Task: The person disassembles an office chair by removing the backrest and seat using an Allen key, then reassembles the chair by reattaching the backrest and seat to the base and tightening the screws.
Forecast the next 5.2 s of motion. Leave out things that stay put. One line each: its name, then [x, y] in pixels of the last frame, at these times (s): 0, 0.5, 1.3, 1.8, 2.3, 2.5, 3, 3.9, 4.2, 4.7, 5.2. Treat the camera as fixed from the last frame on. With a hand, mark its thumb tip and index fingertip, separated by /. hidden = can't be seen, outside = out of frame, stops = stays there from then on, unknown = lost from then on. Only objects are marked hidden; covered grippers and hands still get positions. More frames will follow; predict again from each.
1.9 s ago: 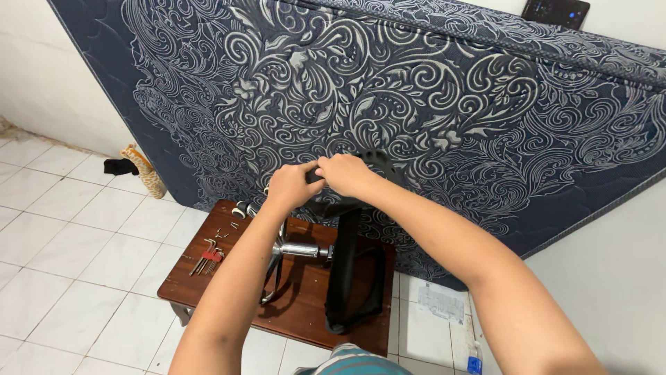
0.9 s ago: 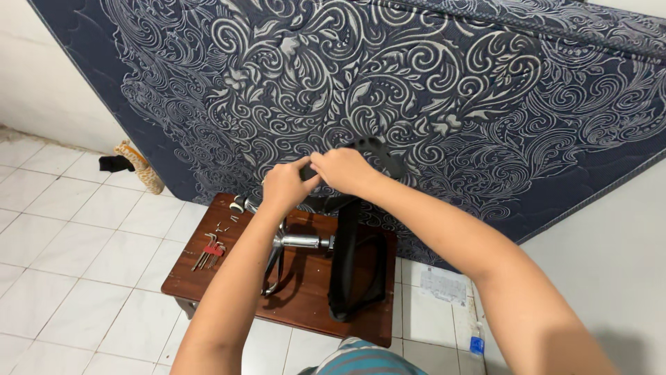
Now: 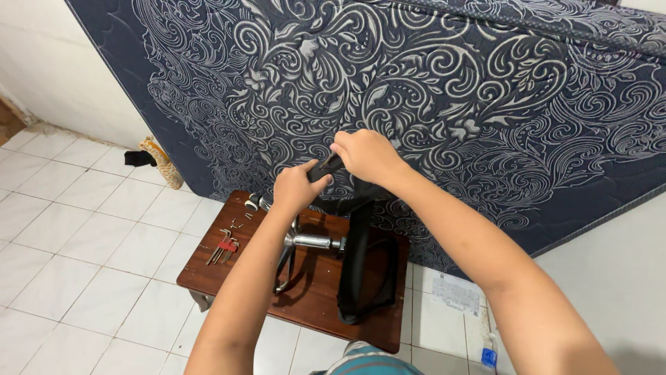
black plastic loop armrest: [359, 179] [362, 175] [379, 183] [373, 182] [354, 194] [343, 200] [350, 225] [402, 218] [398, 219] [380, 232] [377, 234]
long metal Allen key: hidden hidden hidden hidden hidden hidden hidden [440, 131] [446, 126] [453, 135] [442, 197]
left hand: [331, 179]/[316, 161] [333, 181]/[324, 166] [350, 184]/[342, 162] [347, 187]/[337, 167] [319, 202]/[312, 180] [306, 210]/[300, 190] [294, 250]/[295, 236] [336, 270]/[331, 259] [329, 276]/[322, 249] [320, 209]/[312, 183] [316, 204]/[323, 178]
right hand: [336, 148]/[345, 150] [334, 159]/[335, 173] [349, 176]/[359, 176] [363, 167]/[367, 168] [397, 190]/[410, 168] [379, 230]/[392, 206] [405, 221]/[417, 200] [454, 167]/[460, 147] [456, 174]/[469, 150] [461, 191]/[476, 161] [467, 207]/[468, 190]

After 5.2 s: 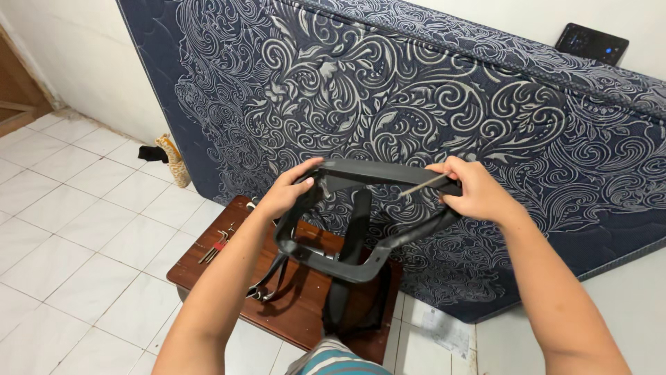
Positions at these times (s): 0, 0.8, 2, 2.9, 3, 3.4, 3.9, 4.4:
black plastic loop armrest: [362, 215] [361, 220] [346, 237] [353, 247] stops
long metal Allen key: [423, 186] [421, 194] [375, 195] [309, 234] [309, 236] [311, 238] [308, 237] hidden
left hand: [312, 182]/[322, 160] [311, 183]/[319, 157] [300, 228]/[290, 227] [299, 243]/[292, 245] stops
right hand: [444, 198]/[445, 182] [446, 197]/[438, 180] [392, 187]/[399, 192] [322, 243]/[326, 243] [319, 246]/[327, 246] [320, 238]/[325, 248] [310, 235]/[319, 239] [305, 236]/[307, 247]

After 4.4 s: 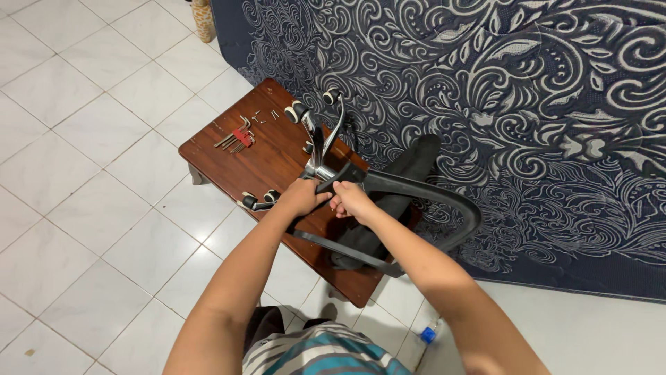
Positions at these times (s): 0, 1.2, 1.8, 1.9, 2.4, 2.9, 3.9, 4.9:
black plastic loop armrest: [385, 217] [385, 217] [386, 218] [386, 218] [383, 221] [373, 220] [384, 195] [392, 199]
long metal Allen key: hidden [363, 178] [347, 163] [347, 164] [347, 162] [394, 171] [421, 122] [423, 117]
left hand: [329, 196]/[319, 193] [332, 193]/[321, 195] [334, 195]/[321, 193] [334, 195]/[321, 192] [335, 195]/[324, 190] [336, 194]/[321, 191] [362, 158]/[362, 132] [368, 138]/[373, 114]
right hand: [335, 183]/[334, 196] [372, 186]/[380, 190] [359, 172]/[365, 179] [359, 172]/[365, 178] [359, 175]/[365, 179] [410, 178]/[416, 183] [428, 163]/[447, 146] [432, 158]/[458, 139]

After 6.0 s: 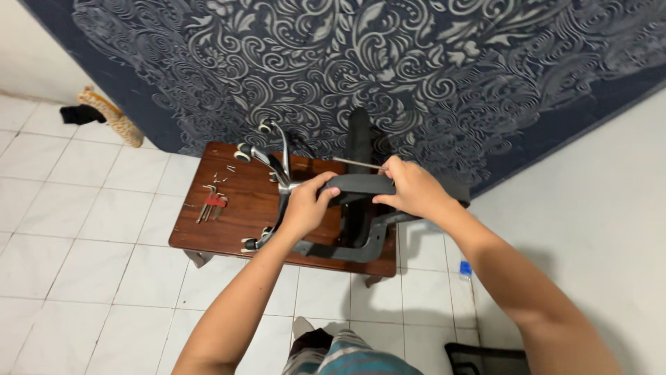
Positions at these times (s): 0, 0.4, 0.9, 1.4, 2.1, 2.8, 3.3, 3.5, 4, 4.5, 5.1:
black plastic loop armrest: [364, 214] [433, 210] [617, 291] outside outside [526, 317] [537, 335] [538, 334] [541, 324] [528, 312] [528, 312]
long metal Allen key: [358, 164] [657, 196] outside outside outside [631, 368] outside [604, 369] [606, 352] [664, 366] outside
left hand: [336, 189]/[335, 176] [386, 187]/[388, 176] [563, 275]/[571, 269] outside [597, 351]/[588, 345] [586, 293]/[587, 287] [586, 308]/[586, 303] [587, 312]/[583, 303] [572, 299]/[568, 288] [584, 262]/[574, 249] [574, 251]/[558, 238]
right hand: [373, 202]/[383, 170] [576, 205]/[613, 213] outside outside outside [606, 367]/outside [588, 371]/outside [587, 372]/outside [591, 358]/[611, 364] [648, 369]/[645, 371] outside

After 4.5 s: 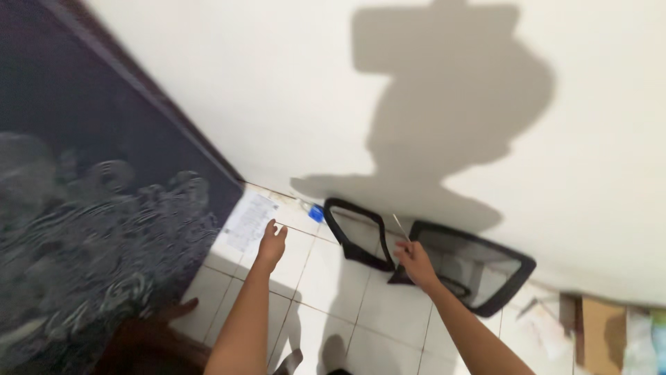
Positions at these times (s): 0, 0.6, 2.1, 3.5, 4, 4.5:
long metal Allen key: [402, 229] [363, 239] [162, 315] [188, 288] [162, 275] [91, 270]
left hand: [285, 229]/[274, 221] [193, 369]/[186, 346] outside outside outside outside
right hand: [398, 250]/[401, 246] [380, 255]/[366, 262] [170, 328]/[181, 326] [199, 312]/[202, 299] [183, 300]/[181, 285] [129, 314]/[115, 294]

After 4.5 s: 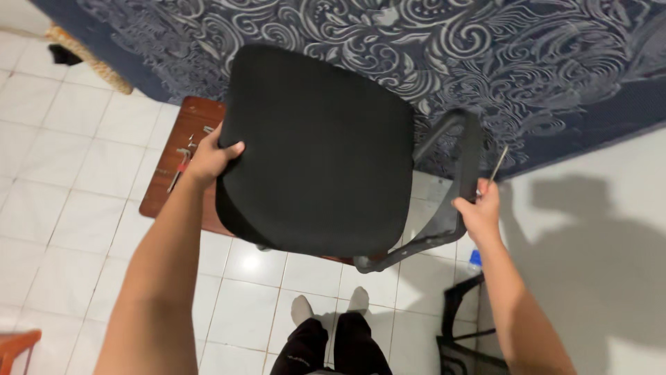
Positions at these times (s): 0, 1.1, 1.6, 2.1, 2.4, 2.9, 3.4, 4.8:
long metal Allen key: [497, 165] [446, 167] [462, 158] [478, 135] [453, 129] [410, 117] [420, 84] [248, 28]
black office chair seat with chrome wheeled base: [315, 156] [309, 176] [329, 184] [333, 180] [330, 169] [324, 176] [345, 177] [228, 161]
left hand: [243, 146]/[236, 118] [369, 282]/[375, 230] [382, 287]/[357, 263] [352, 282]/[329, 269] [339, 275]/[319, 266] [348, 269]/[334, 268] [359, 278]/[339, 275] [128, 219]/[118, 213]
right hand: [455, 202]/[475, 189] [400, 194]/[430, 188] [452, 197]/[457, 183] [463, 172]/[468, 163] [439, 156]/[442, 156] [397, 145]/[409, 131] [413, 118]/[409, 122] [242, 67]/[251, 65]

